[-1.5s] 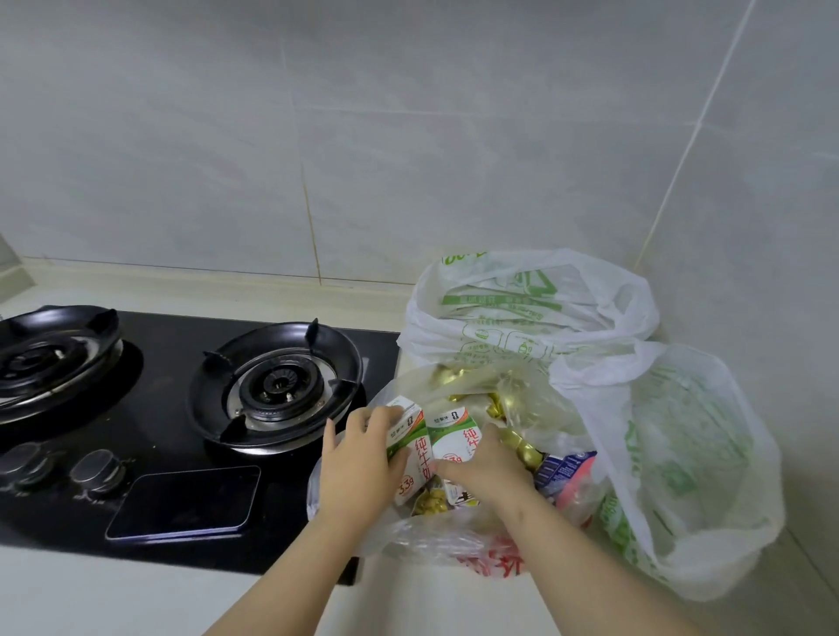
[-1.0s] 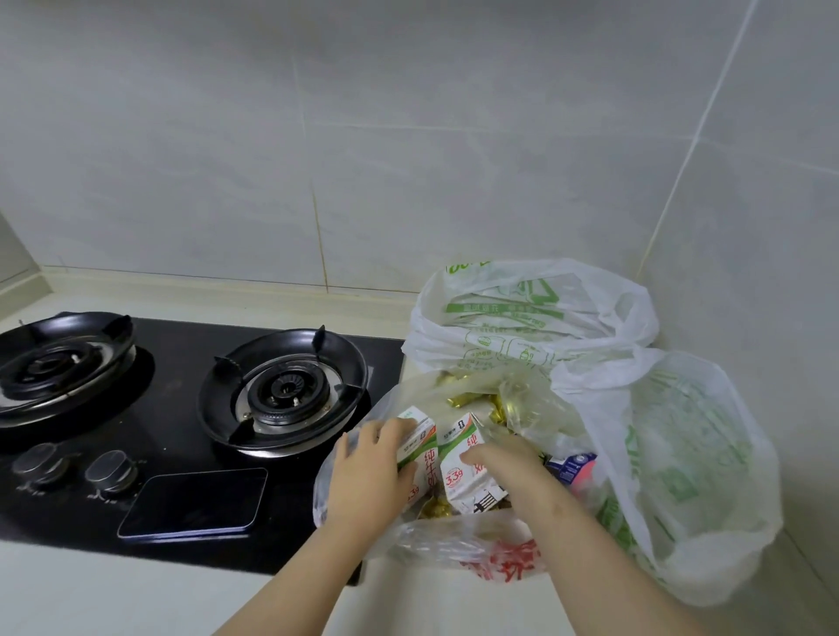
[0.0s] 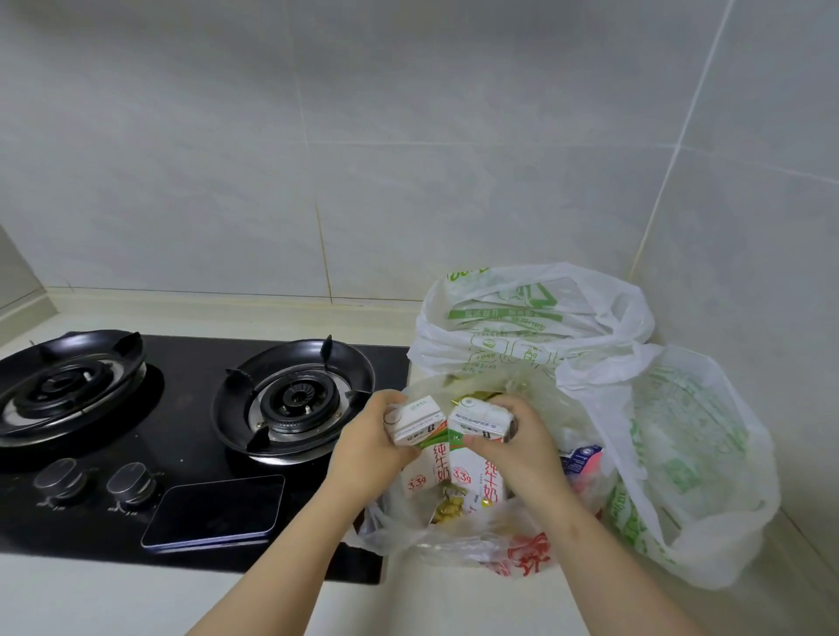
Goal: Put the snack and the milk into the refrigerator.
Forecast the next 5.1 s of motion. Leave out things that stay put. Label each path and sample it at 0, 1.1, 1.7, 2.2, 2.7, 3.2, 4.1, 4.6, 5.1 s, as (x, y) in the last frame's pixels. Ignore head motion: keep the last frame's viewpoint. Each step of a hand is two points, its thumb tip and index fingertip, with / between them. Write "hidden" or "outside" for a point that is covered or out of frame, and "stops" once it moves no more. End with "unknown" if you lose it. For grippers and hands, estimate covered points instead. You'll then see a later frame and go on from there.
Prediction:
white and green milk carton: (419, 446) (177, 462) hidden hidden hidden hidden hidden hidden hidden
white and green milk carton: (477, 452) (274, 424) hidden hidden hidden hidden hidden hidden hidden
left hand: (417, 447)/(410, 398) (161, 449)/(117, 414) unknown
right hand: (463, 440)/(483, 403) (243, 417)/(260, 368) unknown

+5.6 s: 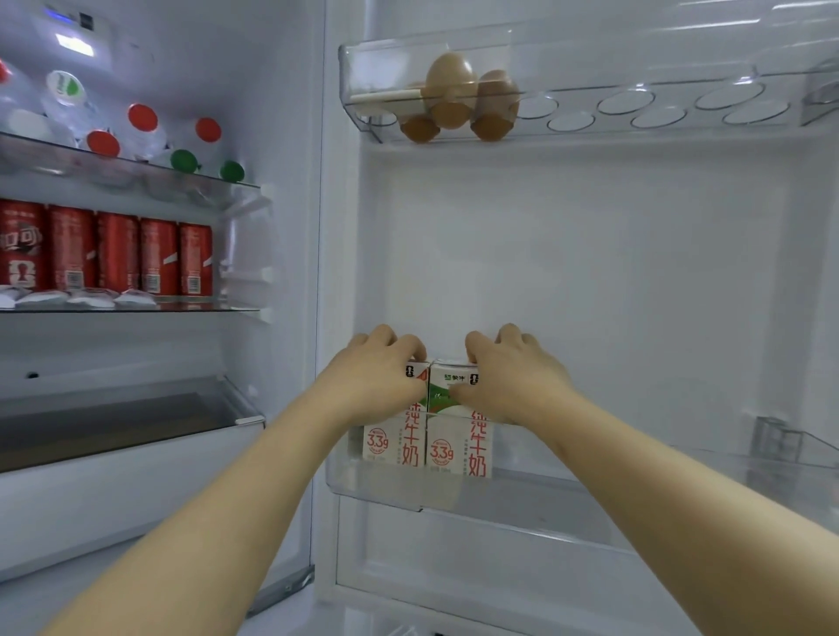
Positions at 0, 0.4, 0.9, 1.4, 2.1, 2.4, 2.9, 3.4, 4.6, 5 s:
white and green milk carton: (397, 418) (397, 439) (397, 439) hidden hidden hidden hidden hidden hidden hidden
left hand: (417, 374)/(426, 349) (448, 329)/(447, 295) (742, 487)/(730, 440) unknown
right hand: (451, 381)/(471, 358) (489, 336)/(507, 288) outside unknown

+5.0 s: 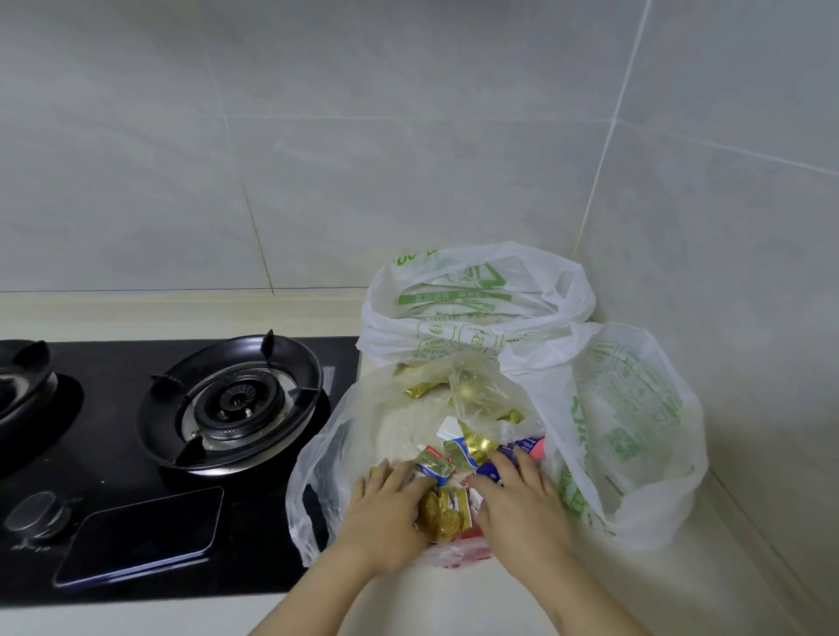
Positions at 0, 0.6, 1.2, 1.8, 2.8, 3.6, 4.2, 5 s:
pink and blue capped carton: (515, 455) (494, 424) (512, 427) (538, 439) (502, 428) (300, 407) (27, 604) hidden
gold foil snack: (478, 445) (478, 445) (478, 445) (497, 429) (444, 439) (211, 407) outside hidden
left hand: (431, 518)/(438, 465) (424, 431)/(439, 403) (437, 434)/(441, 389) (470, 430)/(458, 406) (422, 430)/(432, 425) (191, 404)/(200, 401) outside unknown
right hand: (482, 575)/(472, 523) (480, 431)/(486, 392) (504, 406)/(508, 378) (537, 412)/(543, 386) (496, 408)/(502, 377) (282, 379)/(283, 358) outside unknown

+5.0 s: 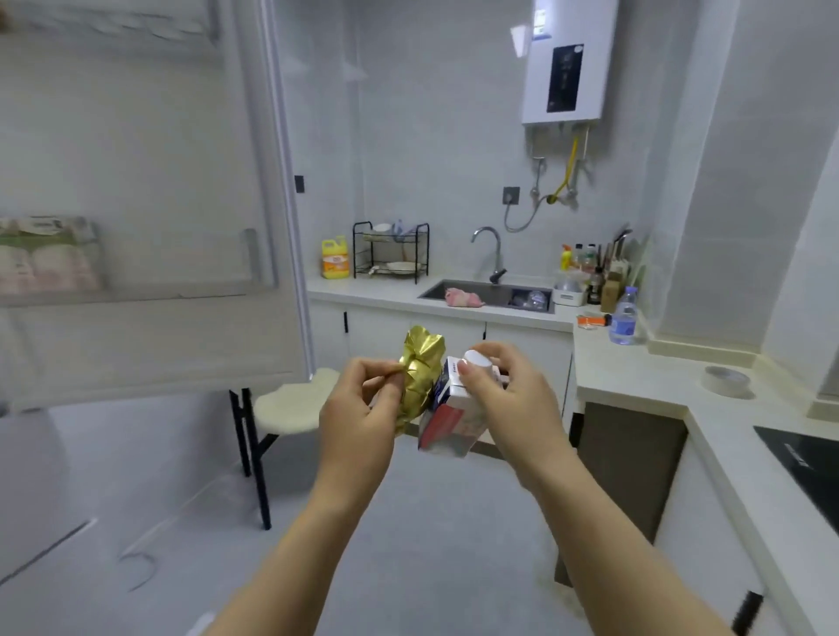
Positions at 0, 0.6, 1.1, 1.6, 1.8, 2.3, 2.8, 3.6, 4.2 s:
pink and blue capped carton: (456, 405) (60, 272) outside (68, 189) (72, 209) (82, 240) (82, 241) (87, 238) (78, 238)
gold foil snack: (418, 374) (6, 241) outside (23, 153) (30, 164) (24, 177) (17, 161) (119, 195) (134, 267)
left hand: (396, 371)/(406, 369) (18, 250)/(13, 244) outside (4, 146)/(4, 143) (4, 162)/(2, 156) outside outside (110, 220)/(122, 206) (100, 222)/(115, 194)
right hand: (463, 352)/(465, 345) (117, 227)/(121, 221) (33, 110)/(44, 103) (71, 145)/(80, 149) (83, 165)/(89, 176) (83, 192)/(90, 204) (94, 148)/(105, 179) (170, 193)/(167, 199) (171, 265)/(178, 266)

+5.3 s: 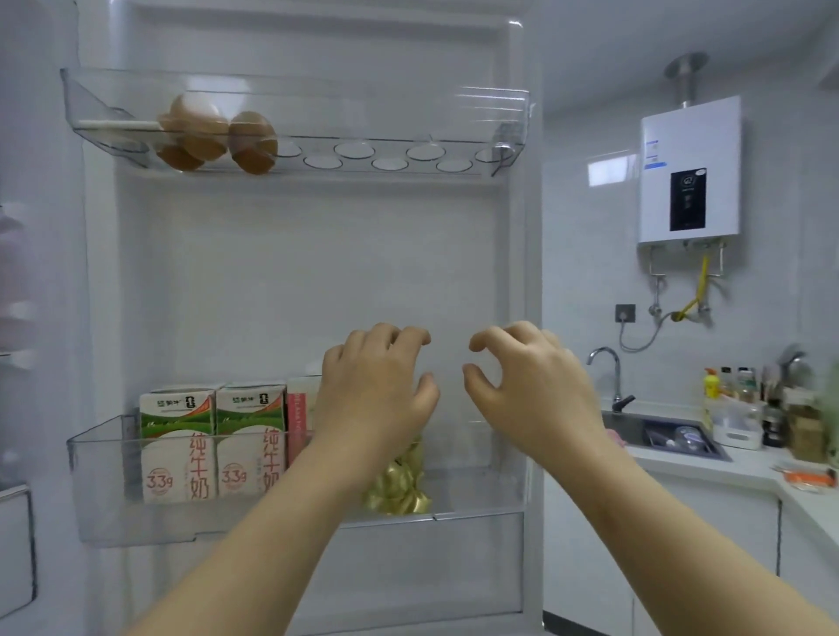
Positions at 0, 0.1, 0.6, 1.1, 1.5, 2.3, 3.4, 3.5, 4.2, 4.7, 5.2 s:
left hand: (433, 354)/(431, 313) (469, 367)/(469, 328) outside unknown
right hand: (462, 352)/(464, 326) (503, 368)/(506, 338) outside unknown

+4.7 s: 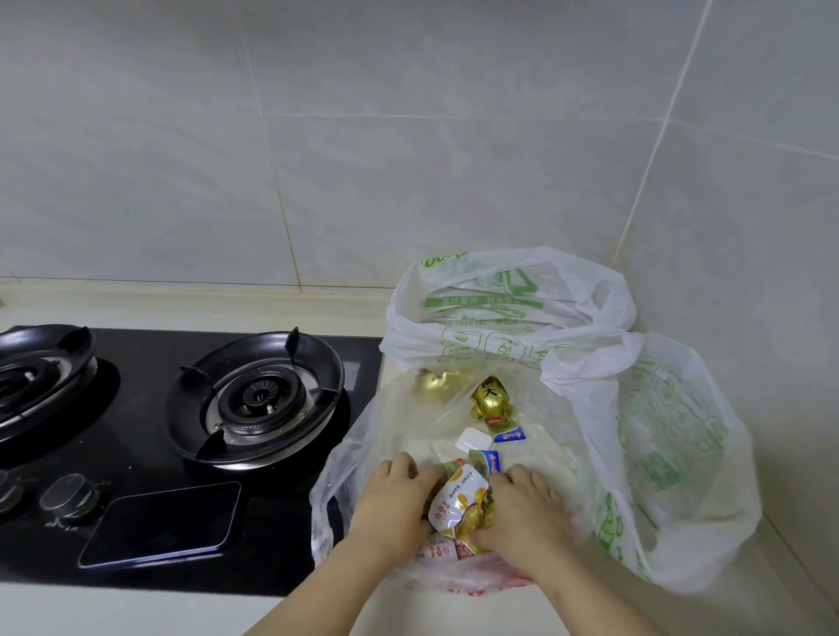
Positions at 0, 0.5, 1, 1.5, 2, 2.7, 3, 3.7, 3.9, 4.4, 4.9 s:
yellow and white snack packet: (435, 535) (434, 510) (390, 391) (252, 361) outside hidden hidden hidden hidden hidden hidden
yellow and white snack packet: (461, 502) (474, 477) (462, 391) (371, 337) (154, 435) hidden hidden hidden hidden hidden hidden
left hand: (431, 503)/(448, 456) (435, 486)/(417, 463) (404, 377)/(380, 363) (242, 359)/(238, 375) outside unknown
right hand: (470, 520)/(484, 480) (479, 491)/(488, 473) (449, 400)/(464, 385) (353, 346)/(366, 329) (133, 455)/(140, 431) unknown

